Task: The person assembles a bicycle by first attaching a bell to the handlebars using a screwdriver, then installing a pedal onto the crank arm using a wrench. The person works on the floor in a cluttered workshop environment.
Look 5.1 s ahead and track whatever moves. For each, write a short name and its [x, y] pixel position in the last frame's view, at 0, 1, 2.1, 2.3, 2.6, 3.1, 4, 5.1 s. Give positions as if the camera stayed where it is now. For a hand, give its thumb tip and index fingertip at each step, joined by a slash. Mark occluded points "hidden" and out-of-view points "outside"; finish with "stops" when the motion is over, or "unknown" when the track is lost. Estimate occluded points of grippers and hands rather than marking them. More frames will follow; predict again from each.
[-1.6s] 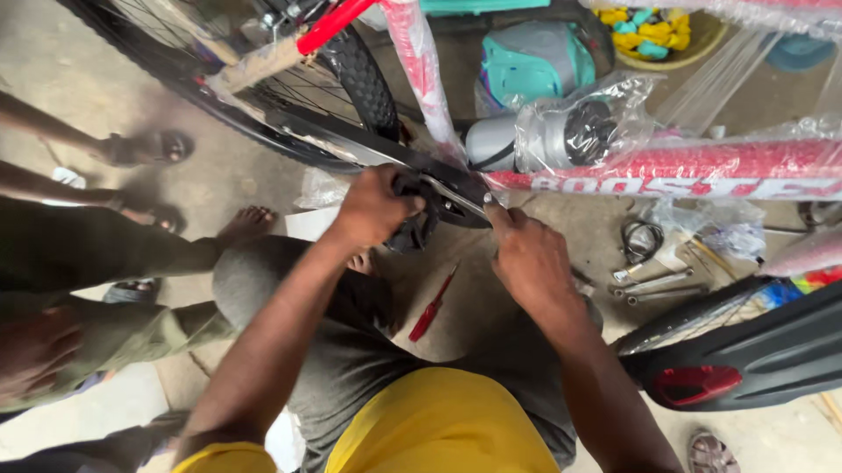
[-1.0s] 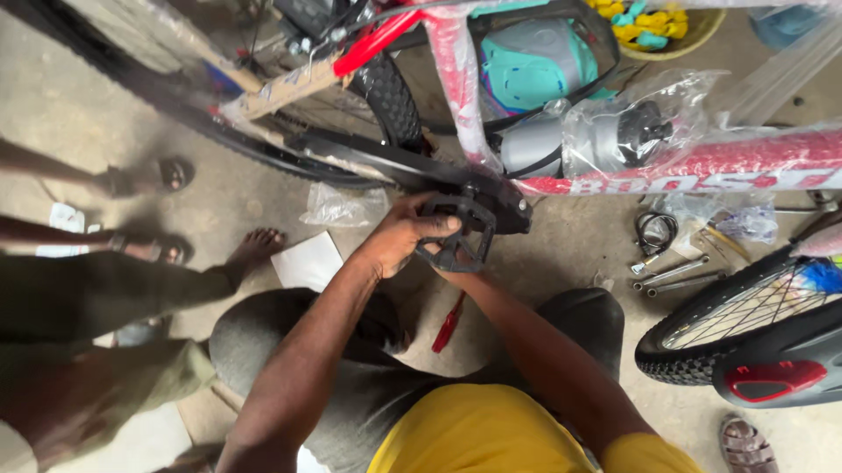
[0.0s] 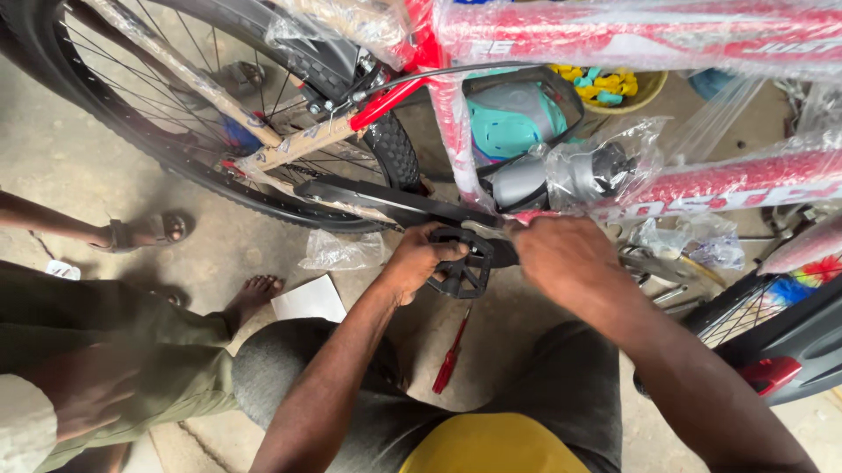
long steel wrench: [510, 234] [513, 264] [499, 240] [491, 243] hidden hidden [509, 244] hidden
left hand: [465, 248]/[464, 240] [461, 251]/[465, 241] [460, 257]/[462, 241] [456, 254]/[459, 240] [446, 239]/[456, 240] [450, 236]/[460, 236] [458, 248]/[466, 242] [475, 257]/[484, 248]
right hand: [536, 257]/[529, 245] [533, 288]/[514, 252] [514, 251]/[510, 233] [500, 263]/[497, 241] [411, 247]/[423, 220] [419, 273]/[414, 245] [524, 259]/[527, 246] [435, 301]/[437, 278]

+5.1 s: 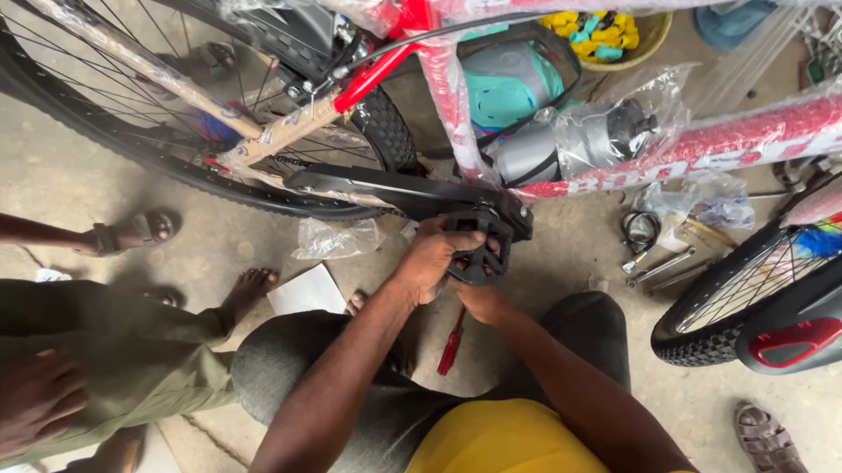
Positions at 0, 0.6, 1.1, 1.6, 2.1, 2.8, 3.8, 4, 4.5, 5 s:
black plastic pedal: [478, 248] [479, 248] [477, 249] [480, 249] [478, 254] [451, 257] [456, 247] [457, 242] [464, 248] [471, 252]
long steel wrench: hidden [571, 226] [530, 203] [498, 205] [552, 232] [492, 259] [550, 248] [542, 216] [497, 206] [515, 250]
left hand: [480, 235]/[488, 225] [480, 237]/[490, 224] [480, 234]/[487, 227] [484, 236]/[491, 227] [482, 239]/[488, 231] [454, 239]/[458, 234] [459, 230]/[466, 227] [462, 224]/[469, 223] [468, 231]/[474, 231] [472, 233]/[479, 230]
right hand: [441, 282]/[441, 258] [587, 243]/[579, 225] [563, 203]/[586, 219] [532, 205]/[541, 213] [556, 240]/[562, 233] [484, 282]/[488, 276] [568, 275]/[567, 257] [571, 233]/[563, 208] [552, 221]/[551, 209] [510, 260]/[514, 257]

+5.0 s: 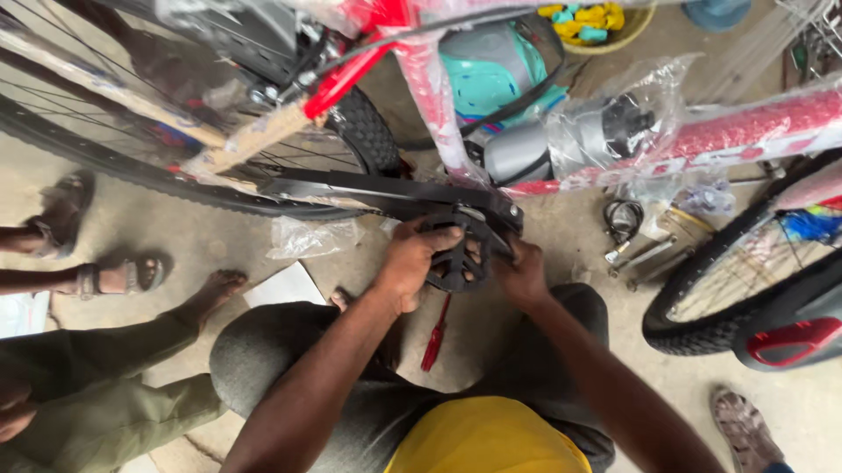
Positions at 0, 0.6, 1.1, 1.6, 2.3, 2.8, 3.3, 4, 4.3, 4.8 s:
black plastic pedal: [457, 252] [461, 270] [453, 259] [453, 251] [449, 264] [450, 261] [456, 247] [464, 250] [468, 266] [470, 273]
long steel wrench: [500, 244] [501, 266] [501, 284] [526, 235] [497, 255] [522, 252] [554, 248] [554, 221] [562, 243] [556, 267]
left hand: [457, 232]/[464, 229] [461, 251]/[468, 246] [454, 236]/[460, 235] [455, 239]/[459, 230] [454, 249]/[459, 245] [449, 243]/[456, 239] [455, 231]/[465, 227] [465, 236]/[470, 227] [477, 251]/[478, 244] [477, 257]/[480, 259]
right hand: [495, 255]/[499, 251] [444, 274]/[433, 265] [477, 287]/[488, 283] [528, 249]/[539, 240] [496, 271]/[523, 276] [404, 263]/[399, 257] [584, 262]/[591, 257] [628, 252]/[614, 226] [621, 279]/[601, 243] [579, 289]/[579, 274]

